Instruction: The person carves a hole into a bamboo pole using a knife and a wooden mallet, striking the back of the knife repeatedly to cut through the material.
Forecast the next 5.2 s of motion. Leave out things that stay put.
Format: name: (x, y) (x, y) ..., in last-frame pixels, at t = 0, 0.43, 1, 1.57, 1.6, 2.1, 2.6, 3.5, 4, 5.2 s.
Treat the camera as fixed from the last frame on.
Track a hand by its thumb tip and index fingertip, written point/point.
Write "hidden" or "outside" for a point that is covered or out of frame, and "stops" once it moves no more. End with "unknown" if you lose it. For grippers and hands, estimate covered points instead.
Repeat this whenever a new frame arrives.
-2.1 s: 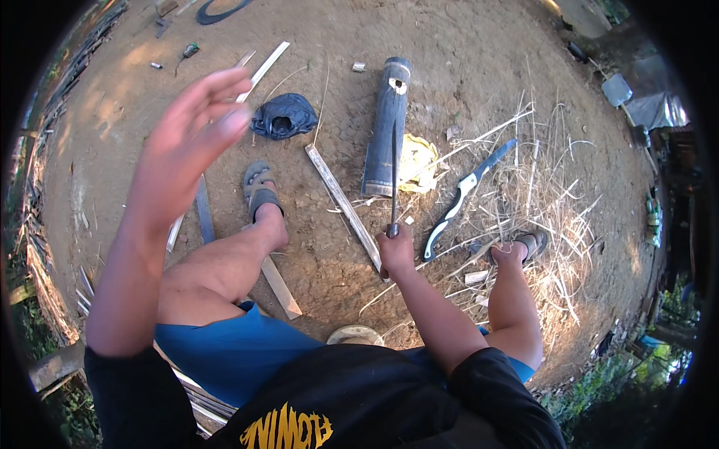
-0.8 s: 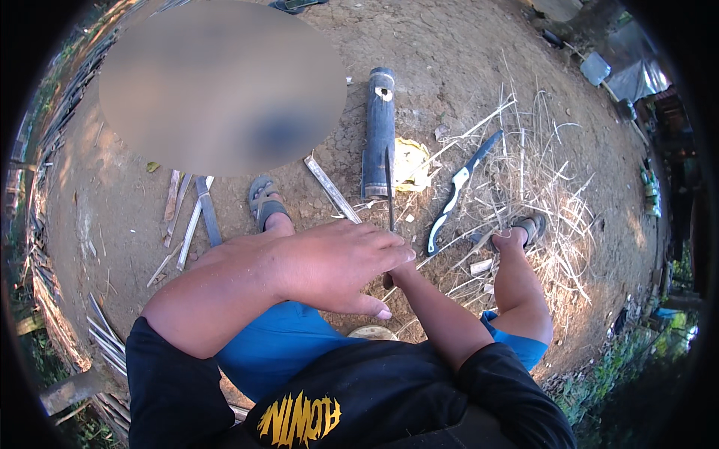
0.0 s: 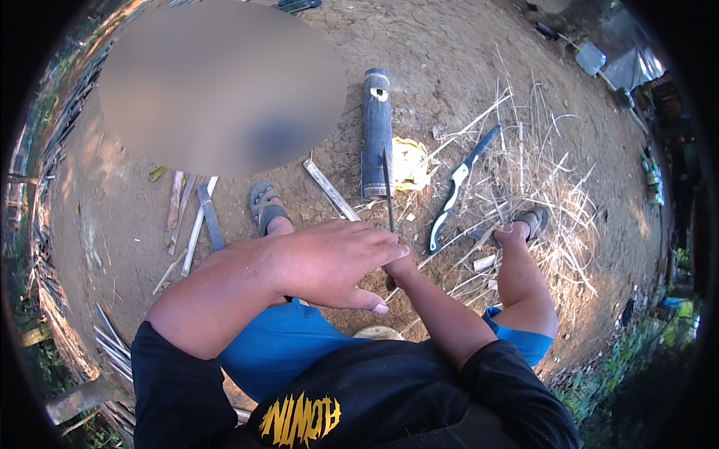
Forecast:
long knife with wooden handle: (390, 211) (414, 141) (406, 183) (399, 212) (399, 212) (405, 198) (405, 201) (434, 192) (419, 208) (410, 211)
right hand: (381, 246)/(383, 247) (397, 182)/(408, 178) (396, 209)/(399, 207) (388, 236)/(394, 235) (387, 237)/(393, 234) (394, 233)/(399, 230) (396, 239)/(401, 236) (421, 234)/(422, 227) (410, 249)/(412, 244) (405, 253)/(406, 248)

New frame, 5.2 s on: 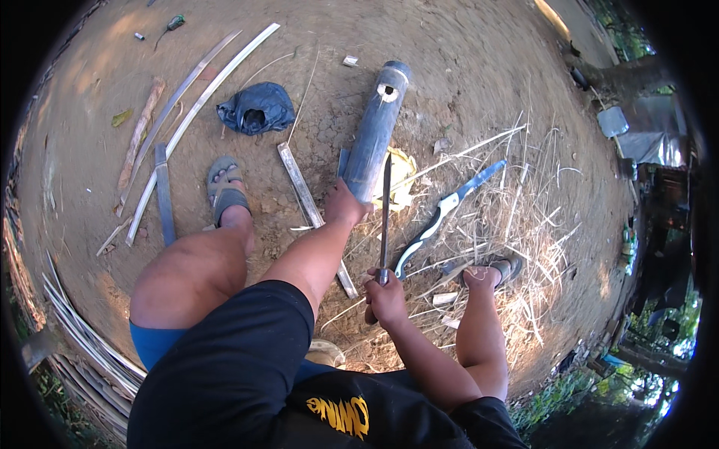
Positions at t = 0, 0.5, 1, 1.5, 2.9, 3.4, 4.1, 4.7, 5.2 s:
dark bamboo pole section with a hole: (375, 132) (371, 132) (370, 133) (363, 152) (363, 152) (373, 149) stops
long knife with wooden handle: (384, 236) (393, 226) (393, 214) (376, 202) (375, 222) (368, 230) (388, 226) (373, 236) (386, 233)
left hand: (372, 207)/(336, 179) (376, 206)/(340, 191) (374, 207)/(337, 190) (259, 100)/(232, 89) (154, 112)/(171, 65) (351, 234)/(334, 186) (371, 234)/(338, 191) stops
right hand: (368, 282)/(370, 274) (375, 275)/(378, 268) (374, 260)/(380, 255) (358, 245)/(369, 243) (356, 260)/(360, 259) (346, 267)/(351, 269) (379, 247)/(376, 253) (359, 288)/(365, 268) (377, 298)/(387, 255)

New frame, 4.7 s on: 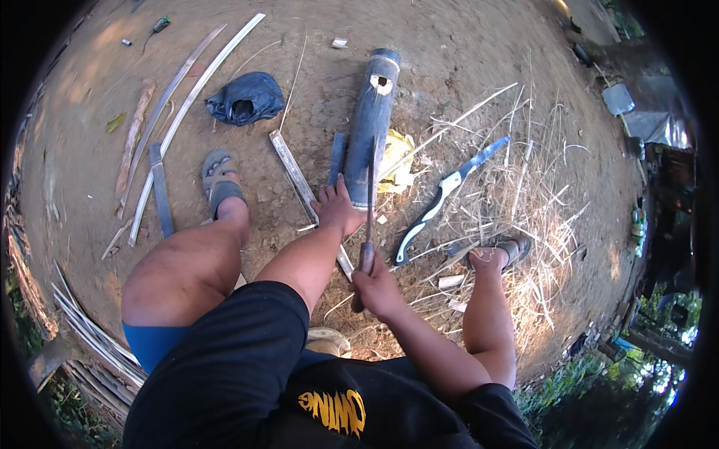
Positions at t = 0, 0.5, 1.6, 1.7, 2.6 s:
dark bamboo pole section with a hole: (371, 127) (372, 127) (377, 130) (376, 128) (355, 121)
long knife with wooden handle: (370, 220) (381, 216) (410, 204) (386, 222) (405, 212)
left hand: (373, 216)/(336, 174) (373, 217)/(336, 176) (372, 216)/(333, 179) (372, 216)/(333, 179) (368, 197)/(334, 183)
right hand: (357, 275)/(364, 253) (373, 285)/(384, 240) (424, 237)/(409, 242) (377, 285)/(380, 270) (380, 278)/(386, 266)

